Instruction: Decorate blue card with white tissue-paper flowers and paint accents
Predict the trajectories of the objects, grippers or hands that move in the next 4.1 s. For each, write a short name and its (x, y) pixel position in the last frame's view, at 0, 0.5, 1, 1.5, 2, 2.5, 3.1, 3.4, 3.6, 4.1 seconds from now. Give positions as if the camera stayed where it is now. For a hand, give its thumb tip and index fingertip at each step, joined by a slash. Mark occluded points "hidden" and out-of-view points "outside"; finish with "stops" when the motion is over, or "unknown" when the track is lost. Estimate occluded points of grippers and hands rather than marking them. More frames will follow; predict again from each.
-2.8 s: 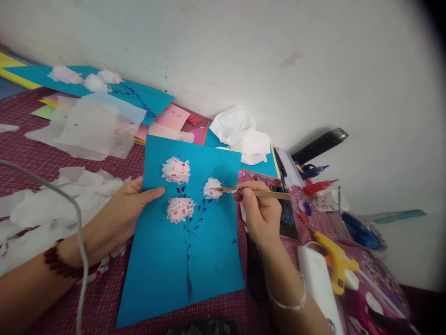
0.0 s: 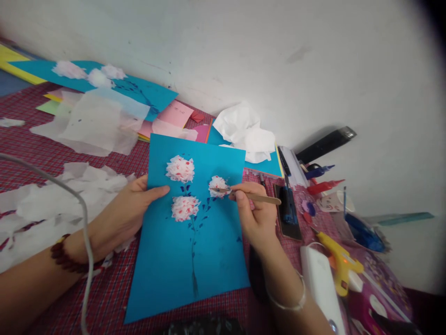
pointed wooden stick: (249, 195) (249, 201) (237, 205) (235, 206) (224, 219) (230, 214) (235, 208) (235, 208) (226, 213) (236, 208)
right hand: (238, 194)/(230, 192) (236, 199)/(228, 198) (227, 204)/(217, 204) (223, 206)/(214, 205) (216, 213)/(206, 214) (221, 210)/(212, 212) (225, 206)/(217, 209) (222, 207)/(216, 209) (218, 211)/(212, 215) (224, 206)/(217, 208)

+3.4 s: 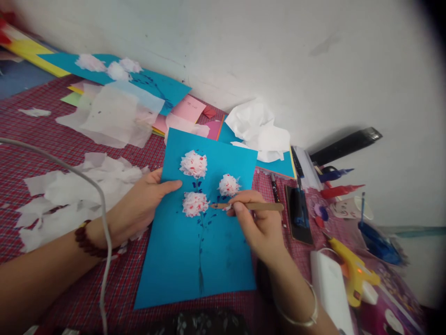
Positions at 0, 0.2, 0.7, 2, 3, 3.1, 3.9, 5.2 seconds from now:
blue card with tissue flowers: (201, 220) (201, 220) (201, 220) (201, 221) (202, 222) (202, 222) (202, 220) (214, 227)
pointed wooden stick: (248, 207) (238, 210) (249, 206) (252, 209) (220, 221) (225, 217) (257, 203) (255, 208)
left hand: (190, 183)/(191, 169) (190, 183)/(190, 170) (190, 184)/(190, 171) (190, 185)/(191, 171) (190, 185)/(192, 172) (190, 185)/(192, 171) (189, 185)/(191, 171) (186, 193)/(190, 187)
right hand: (235, 204)/(228, 206) (230, 208)/(224, 212) (236, 204)/(229, 205) (237, 206)/(228, 205) (213, 219)/(203, 219) (215, 218)/(205, 217) (244, 202)/(235, 200) (243, 203)/(236, 207)

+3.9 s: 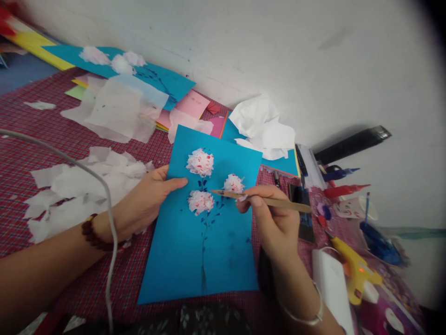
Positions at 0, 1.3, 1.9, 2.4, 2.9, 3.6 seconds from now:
blue card with tissue flowers: (205, 216) (216, 223) (233, 217) stops
pointed wooden stick: (262, 200) (261, 204) (264, 207) (296, 236) (307, 314) outside
small white tissue piece: hidden (154, 245) (154, 245) (154, 245) (158, 261) (181, 309)
left hand: (193, 181)/(195, 167) (191, 189)/(195, 183) (157, 302)/(166, 287) (155, 270)/(165, 258) (160, 260)/(151, 269) (188, 317)/(171, 314)
right hand: (249, 199)/(240, 197) (248, 200)/(241, 204) (250, 201)/(241, 205) (272, 231)/(260, 231) (275, 290)/(265, 294) outside

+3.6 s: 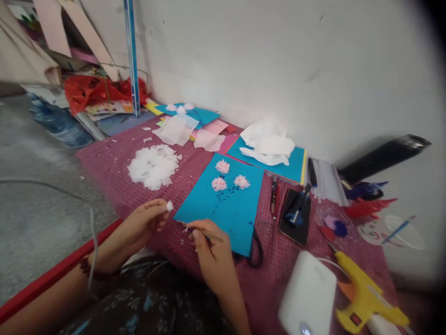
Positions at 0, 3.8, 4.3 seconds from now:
pointed wooden stick: (202, 232) (188, 166) (188, 166)
yellow hot glue gun: (366, 293) (349, 304) (268, 258)
small white tissue piece: (169, 206) (185, 180) (190, 186)
left hand: (171, 211)/(165, 210) (182, 182)/(178, 187) (188, 189)/(186, 193)
right hand: (197, 230)/(184, 230) (344, 305)/(314, 296) (242, 262)/(241, 260)

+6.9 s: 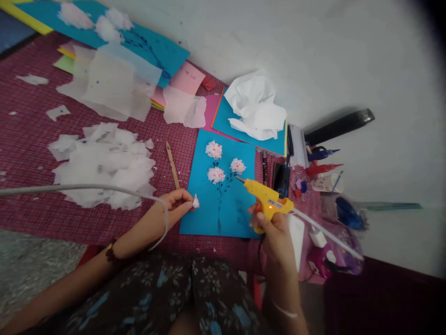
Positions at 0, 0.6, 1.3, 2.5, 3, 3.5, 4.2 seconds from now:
pointed wooden stick: (172, 166) (172, 166) (172, 166) (172, 166) (172, 166) (169, 156) (278, 202)
yellow hot glue gun: (268, 198) (275, 209) (279, 210) (331, 221) (331, 238) stops
small white tissue piece: (196, 202) (211, 185) (213, 175) (192, 174) (164, 148) (151, 134) (216, 174)
left hand: (196, 203)/(194, 207) (210, 185)/(207, 189) (213, 175)/(207, 178) (187, 176)/(179, 183) (156, 151)/(155, 156) (142, 141)/(143, 145) (211, 177)/(208, 181)
right hand: (258, 212)/(254, 211) (256, 217)/(248, 215) (260, 217)/(250, 216) (326, 232)/(328, 219) (283, 205)/(277, 201) (171, 165)/(173, 161) (263, 189)/(252, 187)

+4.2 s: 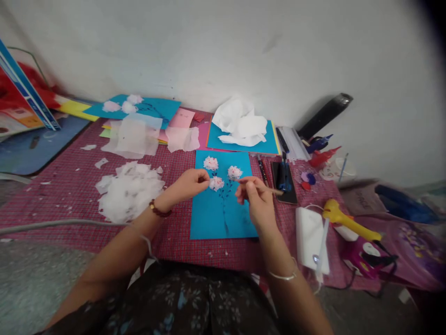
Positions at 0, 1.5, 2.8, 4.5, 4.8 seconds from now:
blue card with tissue flowers: (224, 193) (224, 193) (224, 193) (220, 172) (218, 168)
pointed wooden stick: (258, 187) (239, 192) (250, 193) (283, 176) (278, 184)
left hand: (208, 184)/(206, 188) (209, 188)/(209, 191) (200, 178)/(203, 177) (195, 176)/(200, 164) (193, 175)/(196, 163)
right hand: (247, 181)/(241, 183) (232, 190)/(225, 192) (247, 190)/(241, 191) (279, 169)/(260, 165) (263, 170)/(255, 165)

